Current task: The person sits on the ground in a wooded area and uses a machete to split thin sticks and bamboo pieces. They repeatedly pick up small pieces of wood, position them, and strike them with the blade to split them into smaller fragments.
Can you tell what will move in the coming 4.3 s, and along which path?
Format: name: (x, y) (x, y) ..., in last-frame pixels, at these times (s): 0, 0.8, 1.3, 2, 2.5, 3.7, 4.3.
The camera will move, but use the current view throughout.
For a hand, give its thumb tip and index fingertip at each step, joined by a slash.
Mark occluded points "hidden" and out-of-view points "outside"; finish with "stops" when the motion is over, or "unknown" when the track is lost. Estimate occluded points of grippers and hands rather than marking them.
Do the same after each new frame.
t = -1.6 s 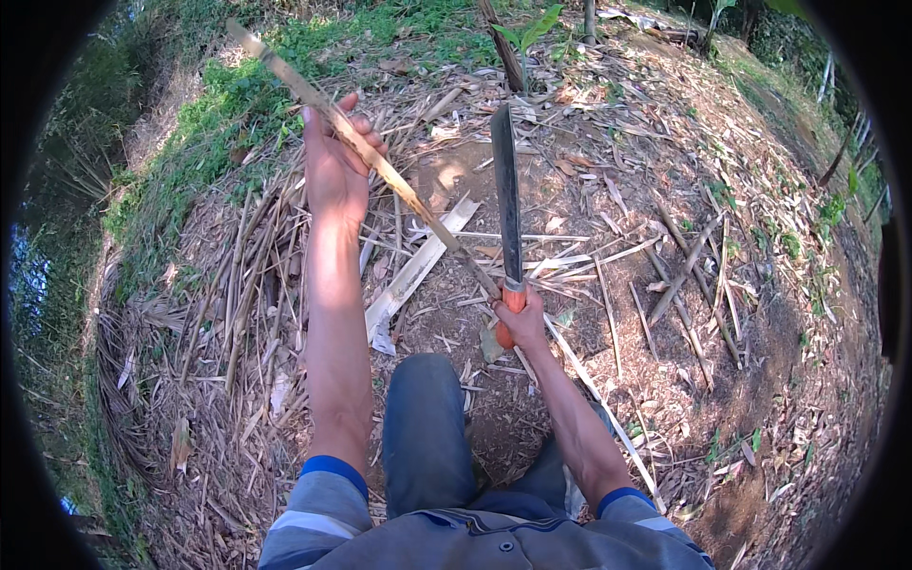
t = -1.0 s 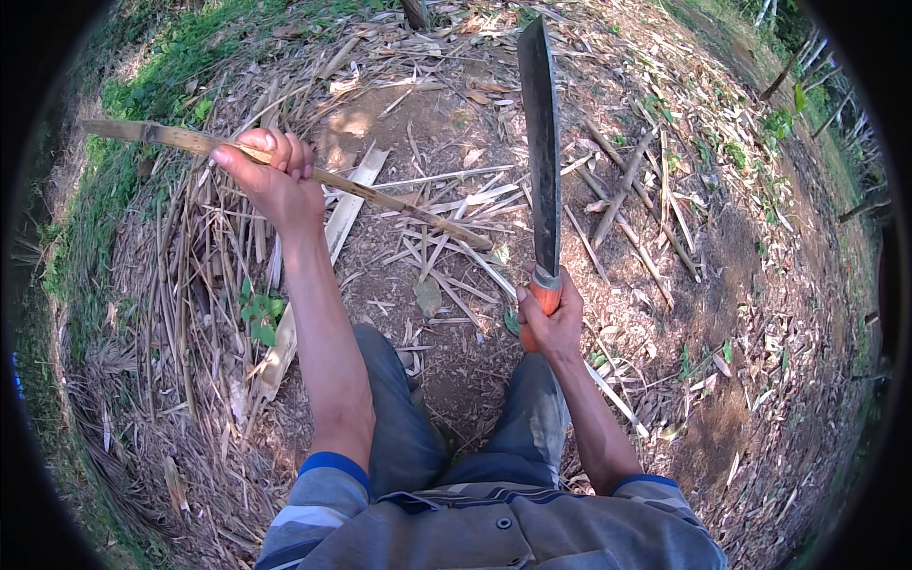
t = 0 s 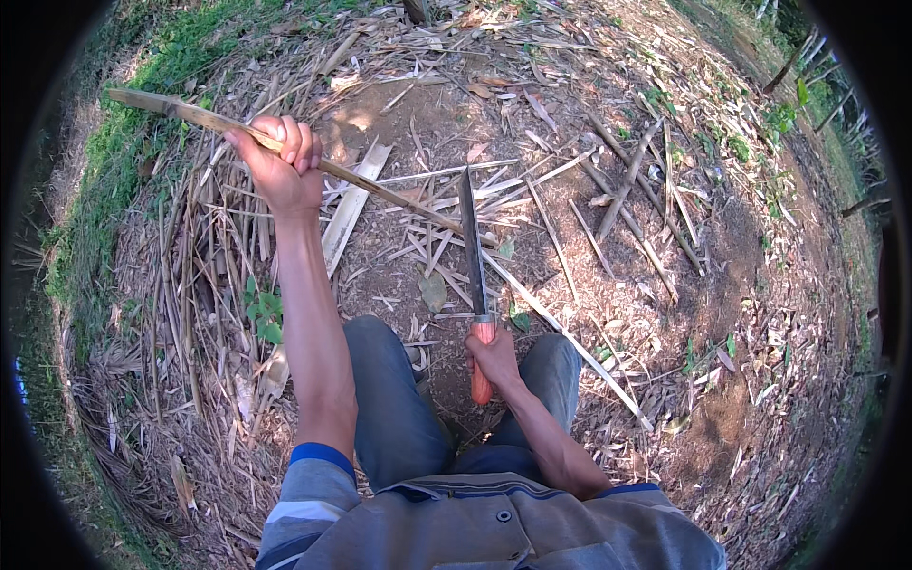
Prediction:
machete with orange handle: (475, 278) (453, 275) (444, 327) (464, 262) (542, 208) (502, 234) (510, 144)
long narrow bamboo strip: (314, 161) (345, 152) (556, 246) (250, 269) (293, 298) (433, 253) (337, 243)
short pale bamboo piece: hidden hidden hidden (443, 333) (473, 269) (445, 255) (469, 210)
left hand: (229, 138)/(283, 140) (289, 109)/(348, 130) (580, 249)/(562, 238) (159, 247)/(179, 235) (196, 321)/(208, 308) (428, 254)/(435, 249) (371, 250)/(371, 241)
right hand: (471, 346)/(473, 345) (454, 326)/(463, 325) (447, 368)/(451, 371) (504, 328)/(501, 312) (521, 278)/(514, 269) (473, 273)/(485, 263) (492, 190)/(500, 181)

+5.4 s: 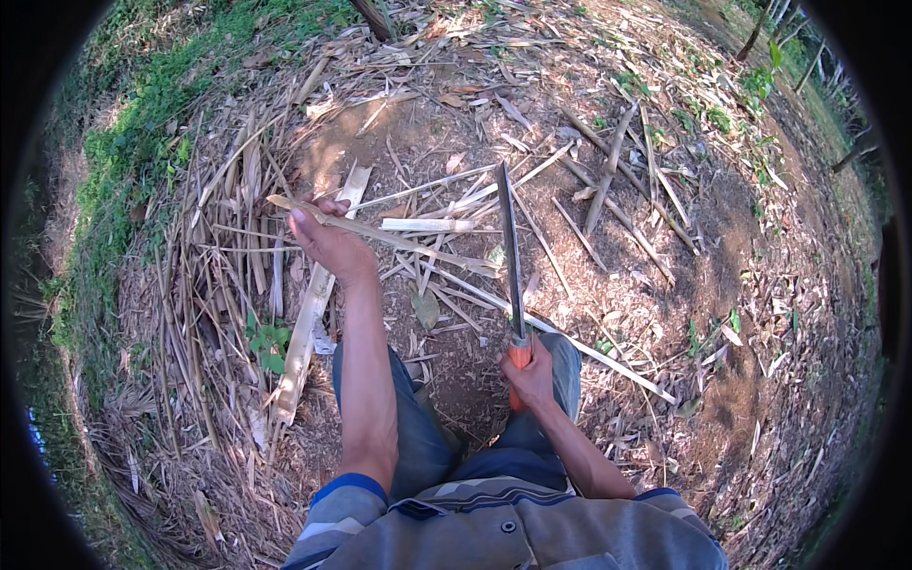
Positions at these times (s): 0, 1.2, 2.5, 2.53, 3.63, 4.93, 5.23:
machete with orange handle: (513, 282) (519, 286) (470, 317) (472, 313) (478, 269) (546, 225) (557, 305)
long narrow bamboo strip: (382, 237) (387, 224) (382, 231) (373, 235) (374, 248) (482, 263) (482, 263)
left hand: (291, 213)/(309, 205) (303, 203)/(335, 191) (282, 208)/(323, 202) (278, 208)/(321, 200) (360, 180)/(376, 212) (385, 268)/(370, 251) (306, 375)/(315, 377)
right hand: (500, 358)/(509, 345) (505, 357)/(509, 348) (476, 368)/(479, 363) (479, 368)/(482, 361) (485, 341)/(496, 314) (525, 252)/(529, 246) (544, 344)/(545, 331)

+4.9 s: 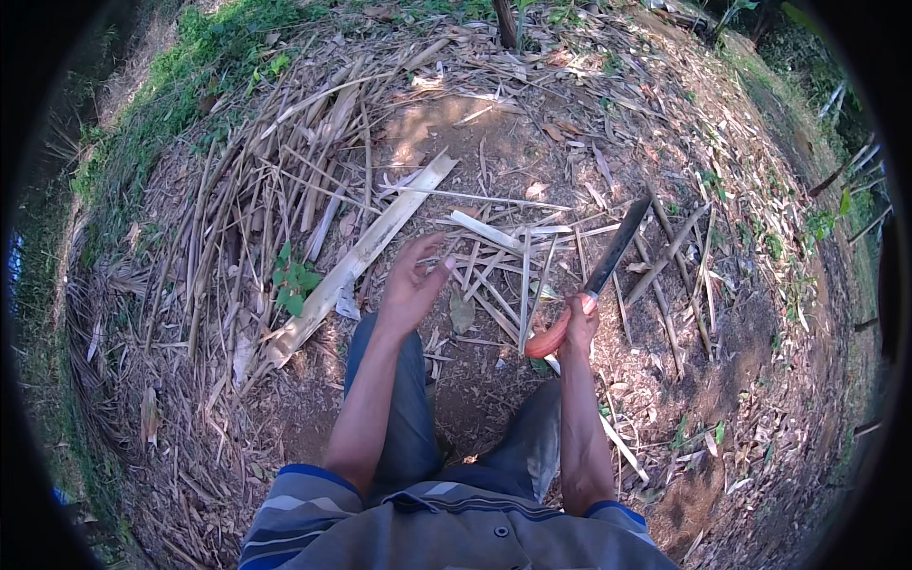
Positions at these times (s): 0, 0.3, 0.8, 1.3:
machete with orange handle: (598, 278) (580, 353) (564, 374) (549, 361)
wide split bamboo slab: (359, 259) (359, 259) (359, 259) (315, 247)
left hand: (451, 261)/(439, 238) (307, 329)/(314, 334) (298, 332)/(302, 332) (281, 299)/(272, 298)
right hand: (571, 295)/(576, 291) (556, 384)/(560, 373) (548, 407)/(549, 398) (544, 390)/(545, 391)

